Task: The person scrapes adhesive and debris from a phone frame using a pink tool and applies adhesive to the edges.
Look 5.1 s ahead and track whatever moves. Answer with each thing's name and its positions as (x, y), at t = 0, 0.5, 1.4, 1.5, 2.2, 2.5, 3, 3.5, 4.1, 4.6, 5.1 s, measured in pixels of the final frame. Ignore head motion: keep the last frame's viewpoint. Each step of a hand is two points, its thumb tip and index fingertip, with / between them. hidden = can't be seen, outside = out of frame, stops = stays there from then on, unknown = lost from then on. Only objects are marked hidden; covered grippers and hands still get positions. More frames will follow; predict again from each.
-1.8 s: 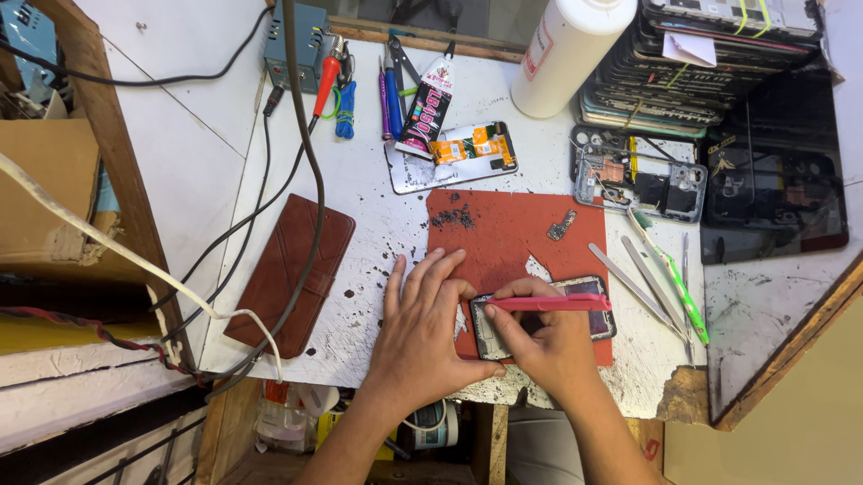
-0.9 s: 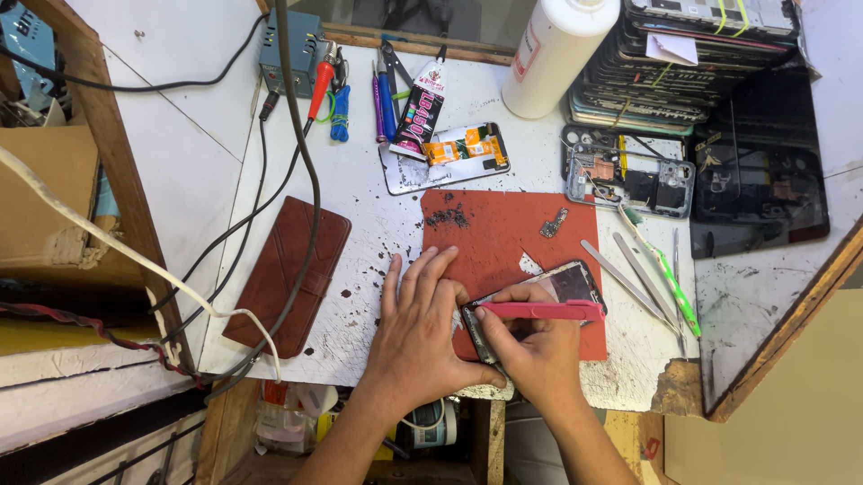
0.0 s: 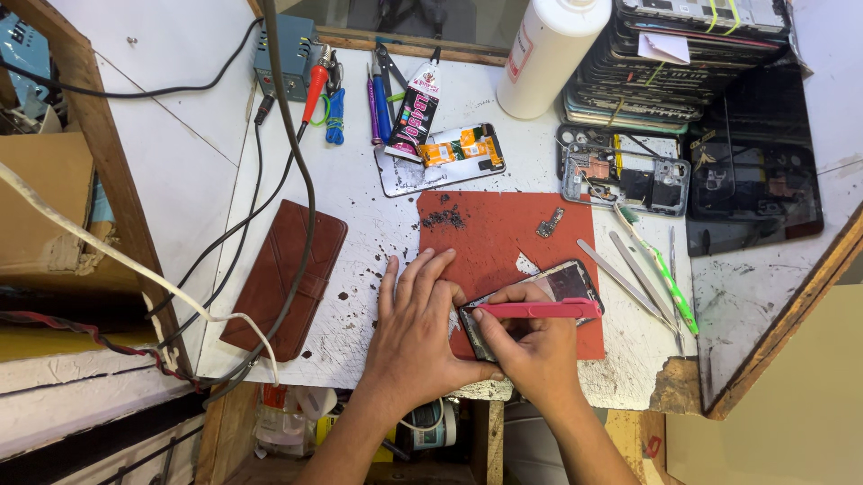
pink craft knife: (537, 310) (535, 308) (558, 306) (616, 286) (613, 278) (618, 277) (594, 299) (590, 307) (583, 317) stops
left hand: (502, 372)/(456, 302) (496, 367)/(455, 302) (500, 367)/(459, 303) (500, 373)/(461, 307) (503, 375)/(463, 308) (502, 373)/(461, 306) (502, 375)/(461, 306) (499, 371)/(460, 304) (504, 376)/(459, 304) (493, 290)/(480, 288) (491, 288)/(479, 286)
right hand: (479, 316)/(492, 306) (481, 311)/(494, 305) (513, 298)/(519, 295) (557, 276)/(566, 278) (553, 277)/(563, 274) (558, 275)/(569, 271) (530, 290)/(542, 287) (528, 292)/(543, 288) (525, 299)/(537, 296) stops

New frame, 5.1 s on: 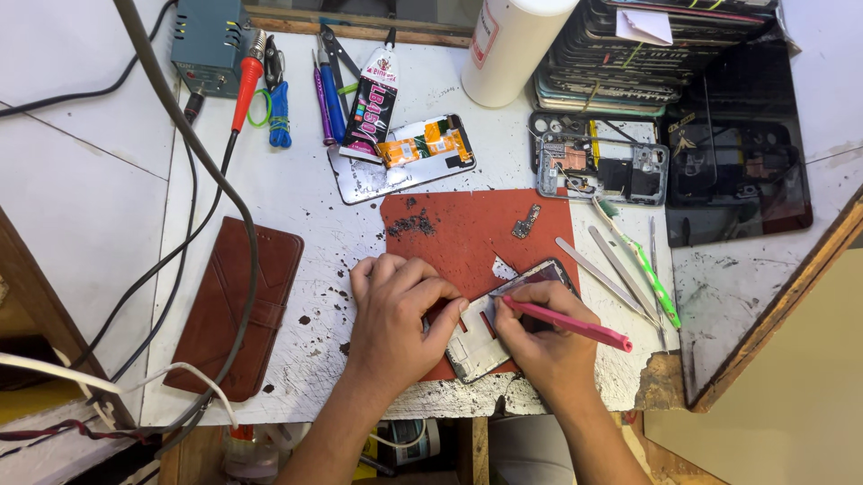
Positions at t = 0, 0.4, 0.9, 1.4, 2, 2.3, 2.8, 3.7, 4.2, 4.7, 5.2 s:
pink craft knife: (565, 322) (571, 320) (566, 323) (559, 328) (574, 324) (570, 326) (567, 327) (577, 324) (581, 325) (580, 322) (599, 317)
right hand: (497, 308)/(512, 303) (500, 307)/(515, 302) (494, 309)/(509, 306) (489, 310)/(505, 306) (505, 304)/(521, 303) (504, 304)/(519, 301) (503, 305)/(519, 302) (510, 302)/(526, 301) (513, 303)/(527, 300) (514, 298)/(530, 294) (524, 295)/(543, 293)

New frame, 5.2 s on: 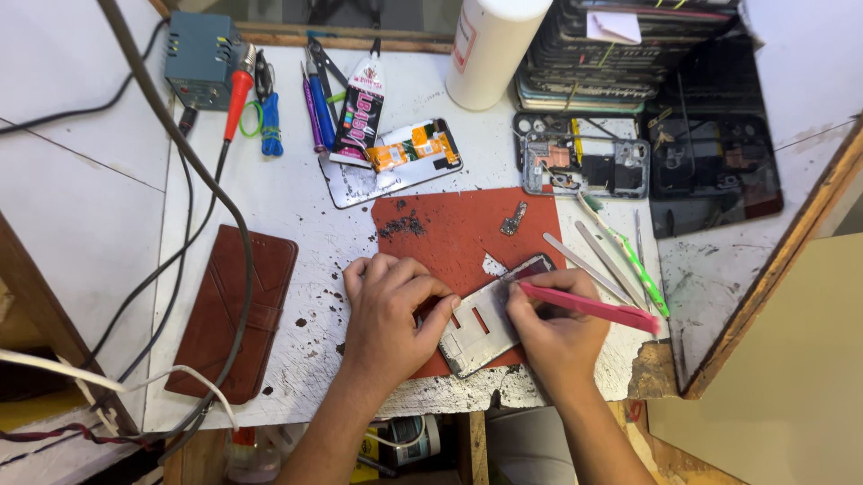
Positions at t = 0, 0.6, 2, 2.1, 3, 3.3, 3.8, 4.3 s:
left hand: (456, 302)/(444, 303) (457, 306)/(449, 308) (459, 305)/(450, 307) (458, 304)/(450, 306) (459, 305)/(451, 305) (457, 304)/(451, 305) (460, 305)/(453, 305) (443, 314)/(433, 320)

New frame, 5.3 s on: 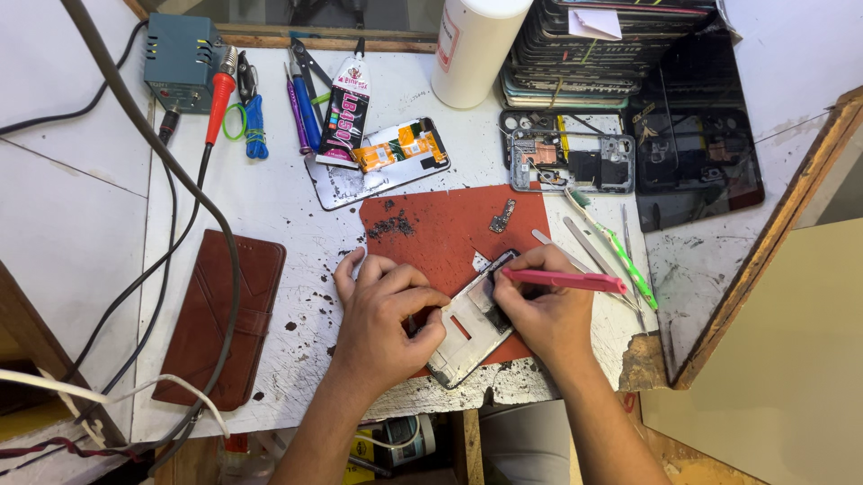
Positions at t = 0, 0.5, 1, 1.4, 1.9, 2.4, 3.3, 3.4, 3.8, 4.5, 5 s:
pink craft knife: (562, 279) (567, 280) (566, 279) (565, 278) (565, 277) (565, 274) (542, 332) (548, 325) (573, 300) (556, 272) (568, 269)
left hand: (434, 316)/(441, 312) (433, 316)/(441, 312) (433, 316)/(442, 312) (435, 315)/(442, 311) (433, 316)/(440, 312) (435, 316)/(441, 312) (458, 313)/(458, 293) (450, 310)/(451, 302) (405, 270)/(400, 261) (455, 309)/(451, 300) (453, 309)/(451, 301)
right hand: (496, 280)/(509, 274) (500, 278)/(513, 274) (500, 278)/(513, 274) (500, 278)/(512, 274) (501, 278)/(517, 274) (501, 277)/(517, 272) (467, 326)/(482, 307) (474, 320)/(487, 304) (509, 270)/(521, 263) (497, 277)/(512, 267) (503, 269)/(517, 263)

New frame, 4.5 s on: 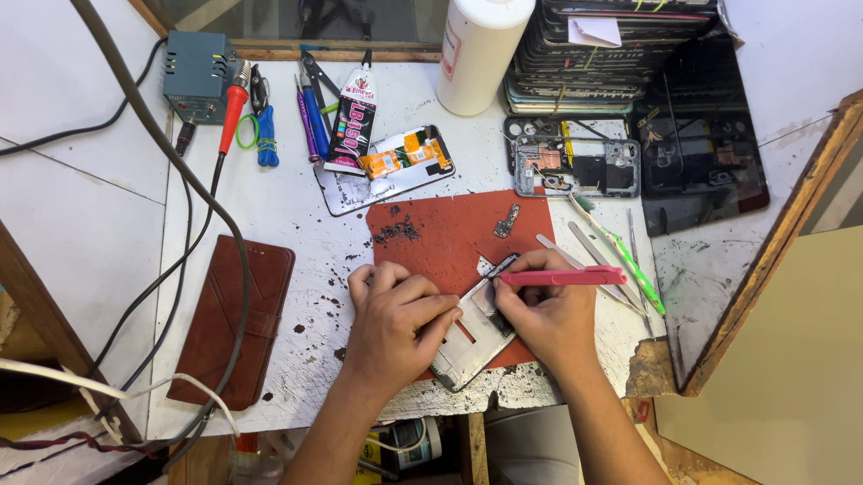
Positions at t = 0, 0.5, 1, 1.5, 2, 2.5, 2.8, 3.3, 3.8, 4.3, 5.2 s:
pink craft knife: (560, 278) (571, 275) (590, 268) (580, 267) (581, 266) (628, 270) (579, 260) (561, 271) (565, 274) (561, 274) (568, 270)
silver and black phone frame: (481, 321) (481, 321) (481, 327) (481, 327) (481, 326) (482, 328) (477, 337) stops
left hand: (458, 315)/(455, 306) (457, 315)/(454, 307) (453, 317)/(451, 313) (453, 318)/(451, 314) (453, 317)/(452, 315) (451, 319)/(445, 322) (445, 328)/(434, 338) stops
right hand: (500, 284)/(515, 274) (506, 276)/(520, 269) (525, 274)/(542, 267) (513, 272)/(529, 266) (516, 268)/(531, 262) (552, 257)/(572, 251) (514, 269)/(532, 256) (501, 271)/(516, 267) stops

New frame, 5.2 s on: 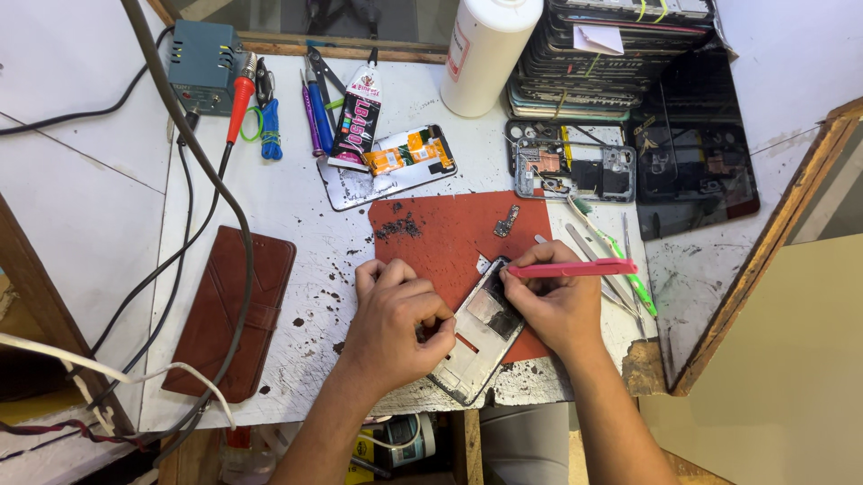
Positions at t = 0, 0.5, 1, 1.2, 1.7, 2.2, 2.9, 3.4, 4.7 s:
pink craft knife: (570, 269) (567, 266) (572, 273) (573, 274) (571, 274) (571, 274) (576, 274) (572, 272) (599, 253)
left hand: (448, 322)/(435, 333) (450, 321)/(437, 333) (450, 322)/(437, 332) (450, 323)/(437, 333) (451, 322)/(438, 334) (451, 322)/(438, 332) (451, 322)/(438, 333) (449, 320)/(437, 333) (501, 305)/(505, 267)
right hand: (506, 274)/(519, 267) (504, 275)/(517, 266) (507, 278)/(522, 271) (508, 279)/(523, 273) (507, 278)/(522, 272) (505, 277)/(521, 272) (506, 277)/(522, 272) (507, 276)/(524, 272) (529, 260)/(550, 254)

